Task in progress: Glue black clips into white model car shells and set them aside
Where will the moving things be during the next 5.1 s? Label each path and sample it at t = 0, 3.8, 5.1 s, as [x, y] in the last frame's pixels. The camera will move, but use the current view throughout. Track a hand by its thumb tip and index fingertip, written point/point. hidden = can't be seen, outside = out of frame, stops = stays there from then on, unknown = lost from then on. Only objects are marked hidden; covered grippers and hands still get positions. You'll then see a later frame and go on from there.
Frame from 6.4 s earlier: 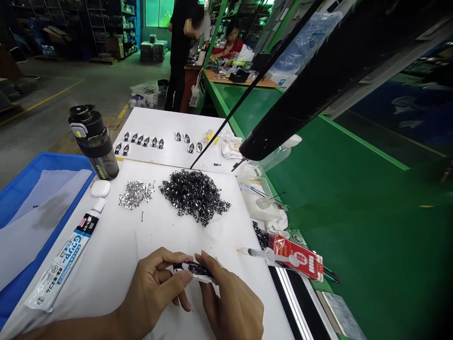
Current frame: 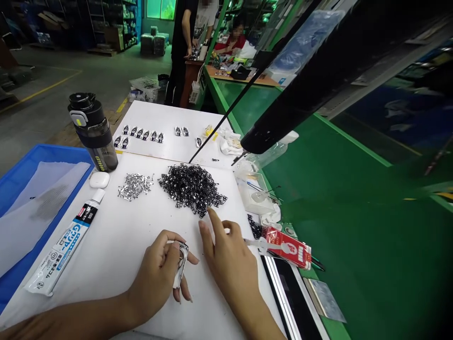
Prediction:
white model car shell: [178, 263] [178, 246] [181, 254]
left hand: [186, 237]/[182, 246] [191, 243]/[189, 234] [199, 259]/[190, 236]

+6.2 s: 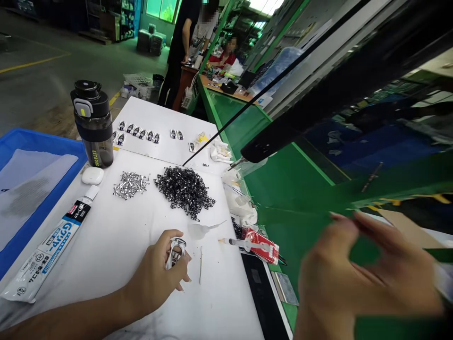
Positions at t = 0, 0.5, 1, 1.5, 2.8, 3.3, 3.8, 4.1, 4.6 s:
white model car shell: [176, 253] [177, 255] [190, 273] [191, 275] [191, 275] [191, 273] [189, 269] stops
clear glue syringe: [242, 244] [242, 244] [271, 250] [260, 279] [247, 282] [248, 285] [264, 287] [275, 287] [239, 272]
left hand: [193, 256]/[185, 238] [196, 259]/[186, 240] [193, 254]/[198, 249] [197, 253]/[200, 249] [198, 255]/[201, 249] [198, 252]/[200, 246] [191, 250]/[196, 244] stops

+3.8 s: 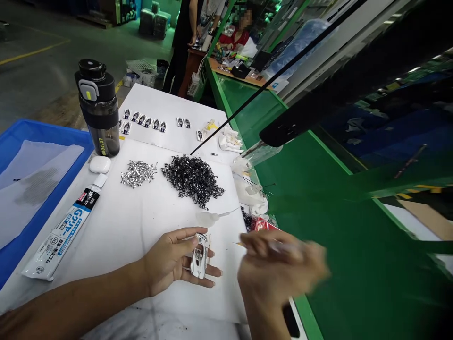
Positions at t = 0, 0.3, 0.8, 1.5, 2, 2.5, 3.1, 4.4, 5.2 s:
white model car shell: [200, 256] [200, 259] [200, 257] [200, 257] [201, 256] [197, 272] [201, 269] [193, 230] [188, 234]
clear glue syringe: [283, 275] [295, 276] [253, 261] [252, 261] [322, 274] [265, 239] stops
left hand: [202, 238]/[207, 233] [206, 242]/[210, 236] [201, 239]/[209, 232] [204, 237]/[209, 233] [207, 236]/[208, 232] [218, 249]/[215, 257] [220, 251]/[214, 253] [200, 221]/[187, 208] [201, 224]/[183, 214]

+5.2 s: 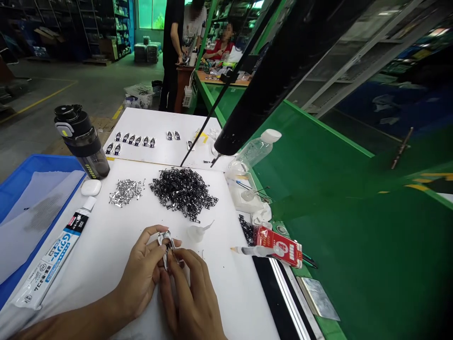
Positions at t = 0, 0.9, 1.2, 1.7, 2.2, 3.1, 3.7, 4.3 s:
white model car shell: [166, 250] [165, 251] [167, 254] [166, 251] [177, 272] [168, 244] [166, 239] [173, 252]
small black clip: [168, 247] [167, 252] [170, 256] [167, 252] [179, 268] [167, 241] [168, 236] [176, 250]
left hand: [173, 239]/[166, 230] [176, 248]/[170, 234] [179, 253]/[175, 239] [172, 245]/[164, 240] [181, 271]/[170, 272] [167, 243]/[165, 254] [169, 238]/[167, 235] [169, 252]/[181, 248]
right hand: [171, 271]/[164, 254] [176, 264]/[171, 262] [174, 259]/[177, 256] [177, 259]/[183, 238] [187, 271]/[186, 269] [252, 245]/[242, 269] [237, 236]/[236, 256] [202, 253]/[197, 251]

